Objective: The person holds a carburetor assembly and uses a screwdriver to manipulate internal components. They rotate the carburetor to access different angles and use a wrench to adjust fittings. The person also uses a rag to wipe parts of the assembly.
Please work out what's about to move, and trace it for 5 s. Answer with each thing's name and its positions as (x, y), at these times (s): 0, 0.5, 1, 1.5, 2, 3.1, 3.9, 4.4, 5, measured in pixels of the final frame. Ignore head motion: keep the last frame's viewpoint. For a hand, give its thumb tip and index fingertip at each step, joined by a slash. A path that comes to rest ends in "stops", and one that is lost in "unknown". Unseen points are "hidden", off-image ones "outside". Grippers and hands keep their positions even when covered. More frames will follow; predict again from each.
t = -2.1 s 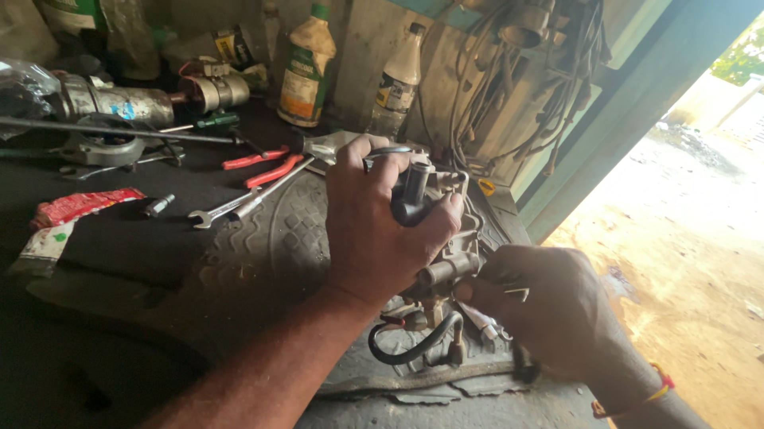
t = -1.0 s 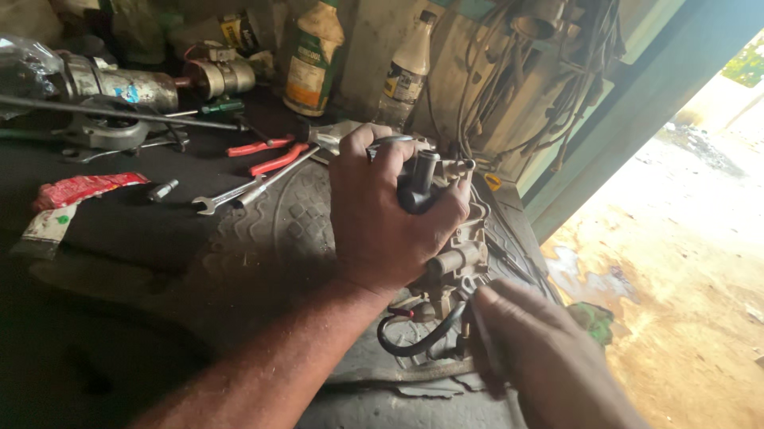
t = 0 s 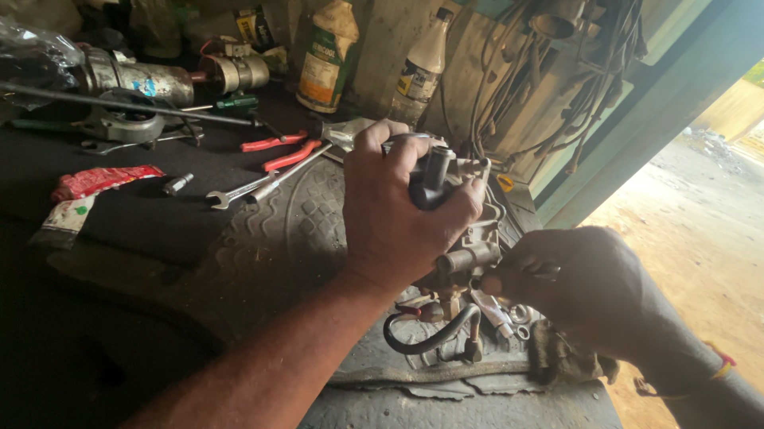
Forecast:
metal carburetor assembly with black hose: (456, 238) (450, 231) stops
long silver ring wrench: (544, 274) (542, 270) (539, 266) (480, 356) (556, 276) (556, 282) (497, 315) (540, 298) (543, 251)
left hand: (473, 187)/(430, 149) (461, 175)/(422, 151) (459, 176)/(419, 153) (456, 171)/(418, 150) (461, 174)/(418, 150) (459, 172)/(416, 151) (460, 169)/(422, 152) (471, 180)/(432, 153) (468, 178)/(429, 148)
right hand: (487, 284)/(510, 279) (511, 296)/(502, 289) (489, 270)/(497, 260) (494, 327)/(475, 331) (526, 274)/(523, 270) (517, 277)/(510, 273) (493, 306)/(487, 328) (499, 286)/(527, 295) (477, 274)/(513, 264)

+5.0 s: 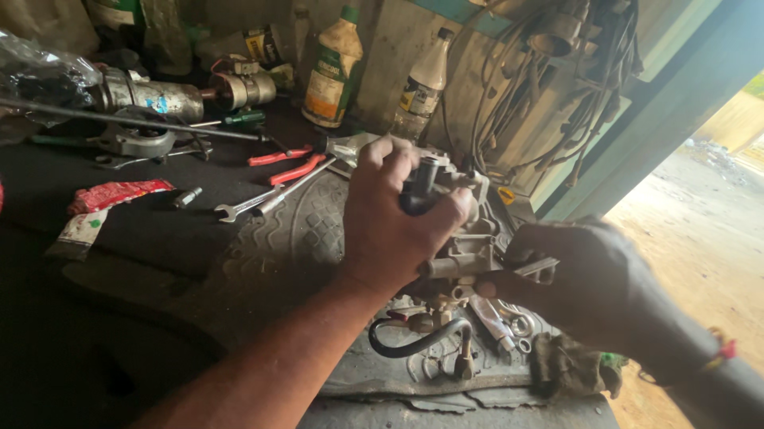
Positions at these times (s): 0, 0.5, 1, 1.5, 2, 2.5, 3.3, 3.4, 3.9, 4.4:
metal carburetor assembly with black hose: (446, 245) (441, 236) (439, 234) (435, 229) (416, 229) (415, 214) (421, 217) (427, 218) (425, 216) (426, 212)
long silver ring wrench: (541, 265) (525, 274) (534, 295) (524, 298) (504, 363) (493, 371) (480, 381) (502, 380) (485, 325) (488, 321)
left hand: (466, 196)/(428, 168) (449, 181)/(415, 174) (446, 179)/(420, 173) (442, 179)/(422, 171) (409, 166)/(411, 157) (397, 150)/(405, 155) (414, 150)/(416, 155) (420, 154)/(414, 157) (414, 150)/(412, 154) (414, 147)/(410, 153)
right hand: (478, 288)/(512, 278) (470, 282)/(498, 270) (471, 282)/(503, 289) (473, 279)/(513, 304) (486, 329)/(497, 316) (462, 308)/(474, 304) (445, 330)/(461, 315) (444, 336)/(460, 320) (463, 320)/(470, 343) (454, 323)/(477, 340)

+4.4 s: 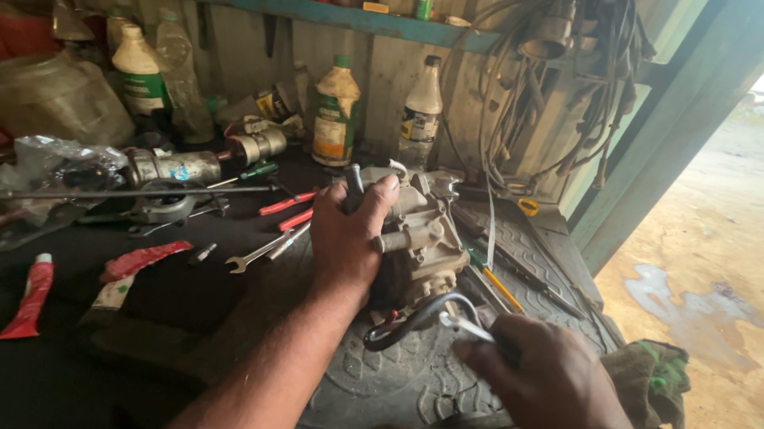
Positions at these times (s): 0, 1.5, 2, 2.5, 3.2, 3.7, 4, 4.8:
metal carburetor assembly with black hose: (413, 241) (417, 252) (427, 257) (431, 262) (423, 262) (425, 270) stops
long silver ring wrench: (501, 343) (493, 326) (525, 325) (543, 304) (524, 323) (534, 338) (575, 329) (568, 320)
left hand: (390, 182)/(391, 186) (394, 190)/(392, 199) (419, 204)/(394, 199) (424, 210)/(398, 198) (417, 206)/(400, 203) (419, 217)/(399, 208) stops
right hand: (463, 349)/(494, 363) (461, 320)/(471, 331) (497, 308)/(522, 332) (479, 300)/(512, 303) (456, 318)/(492, 324) (460, 315)/(510, 336) (487, 294)/(553, 341) (477, 321)/(503, 321)

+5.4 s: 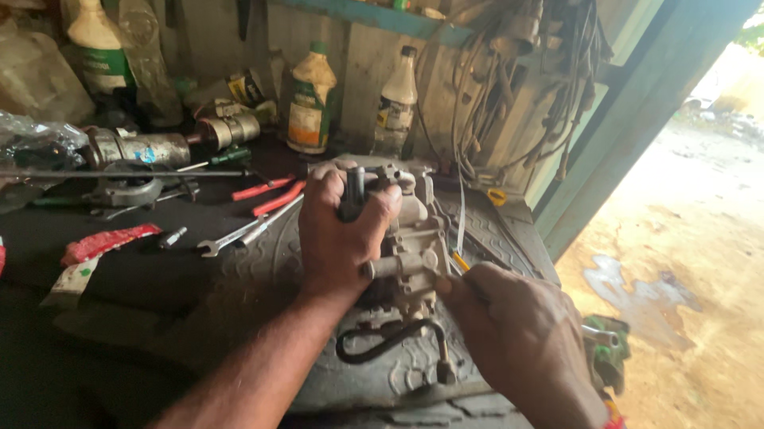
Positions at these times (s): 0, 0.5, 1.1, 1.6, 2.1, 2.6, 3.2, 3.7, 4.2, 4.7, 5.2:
long silver ring wrench: (523, 310) (521, 262) (505, 262) (504, 266) (509, 250) (471, 197) (454, 192) (465, 199) (467, 207) (504, 273) (479, 271)
left hand: (391, 194)/(374, 190) (393, 197)/(367, 179) (396, 197)/(369, 189) (399, 196)/(376, 182) (393, 197)/(374, 190) (389, 197)/(372, 191) (390, 197)/(371, 185) (395, 199)/(369, 182) (393, 204)/(370, 186) (392, 202)/(374, 188) (382, 197)/(355, 189)
right hand: (440, 285)/(467, 301) (469, 238)/(479, 243) (442, 237)/(468, 242) (446, 232)/(475, 246) (457, 230)/(472, 233) (408, 244)/(405, 215) (402, 248)/(413, 198) (409, 245)/(426, 212) (408, 253)/(417, 218) (425, 294)/(464, 271) (410, 291)/(450, 272)

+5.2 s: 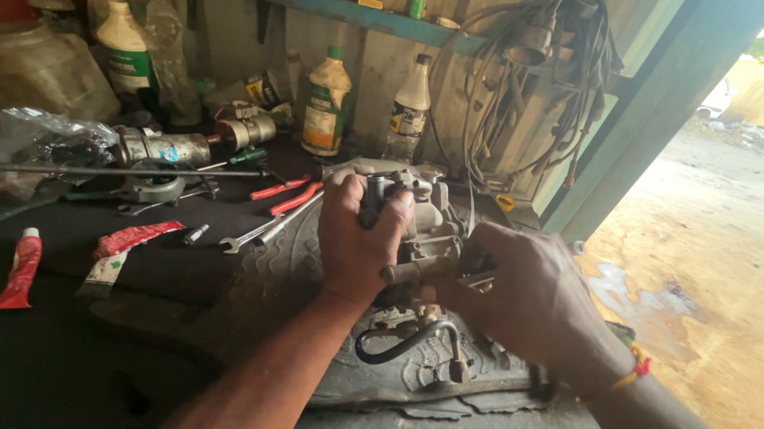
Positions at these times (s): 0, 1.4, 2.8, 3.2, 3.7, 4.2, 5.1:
metal carburetor assembly with black hose: (415, 253) (367, 240) (394, 227) (331, 236) (383, 239) (433, 252) (431, 263)
long silver ring wrench: (501, 272) hidden (510, 349) (477, 366) (465, 376) (418, 365) (425, 372)
left hand: (406, 196)/(380, 187) (352, 187)/(366, 185) (421, 233)/(385, 158) (297, 191)/(281, 175) (345, 160)/(359, 176) (439, 183)/(408, 200) (411, 195)/(394, 196)
right hand: (432, 290)/(472, 273) (415, 370)/(425, 315) (437, 355)/(454, 330) (414, 372)/(415, 333) (390, 385)/(380, 366) (377, 398)/(359, 375) (405, 410)/(390, 385)

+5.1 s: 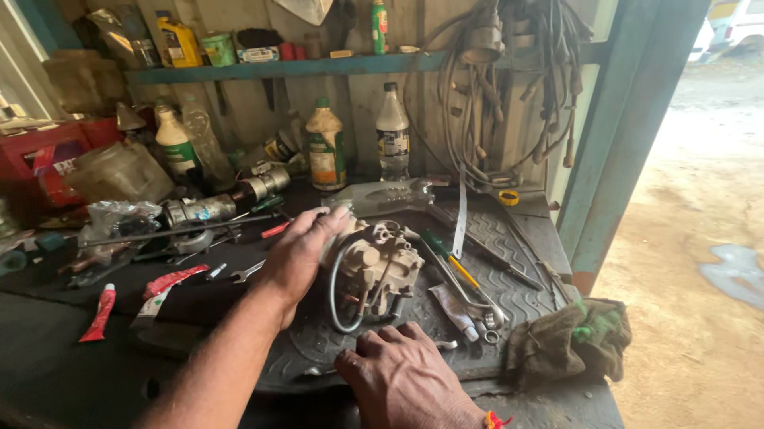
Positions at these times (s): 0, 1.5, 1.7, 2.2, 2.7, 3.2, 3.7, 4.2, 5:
metal carburetor assembly with black hose: (377, 265) (336, 218) (335, 219) (348, 223) (346, 226) (334, 227) (333, 229) (344, 232) (354, 236)
long silver ring wrench: (382, 359) (446, 275) (440, 270) (432, 213) (419, 212) (367, 340) (373, 313) stops
long flat dark metal blade: (537, 255) (537, 255) (537, 255) (537, 255) (537, 255) (537, 255) (537, 255) (527, 253) (537, 182)
left hand: (335, 211)/(343, 214) (293, 174)/(307, 186) (287, 178)/(305, 189) (301, 181)/(318, 189) (304, 183)/(318, 192) (285, 187)/(296, 196) (284, 186)/(299, 194) (289, 188)/(312, 192) (309, 190)/(322, 196)
right hand: (359, 390)/(350, 371) (426, 272)/(435, 262) (429, 271)/(433, 259) (417, 216)/(421, 208) (399, 213)/(406, 206) (383, 343)/(380, 333) (535, 228)/(523, 226) (477, 228)/(489, 233) (446, 216)/(447, 205)

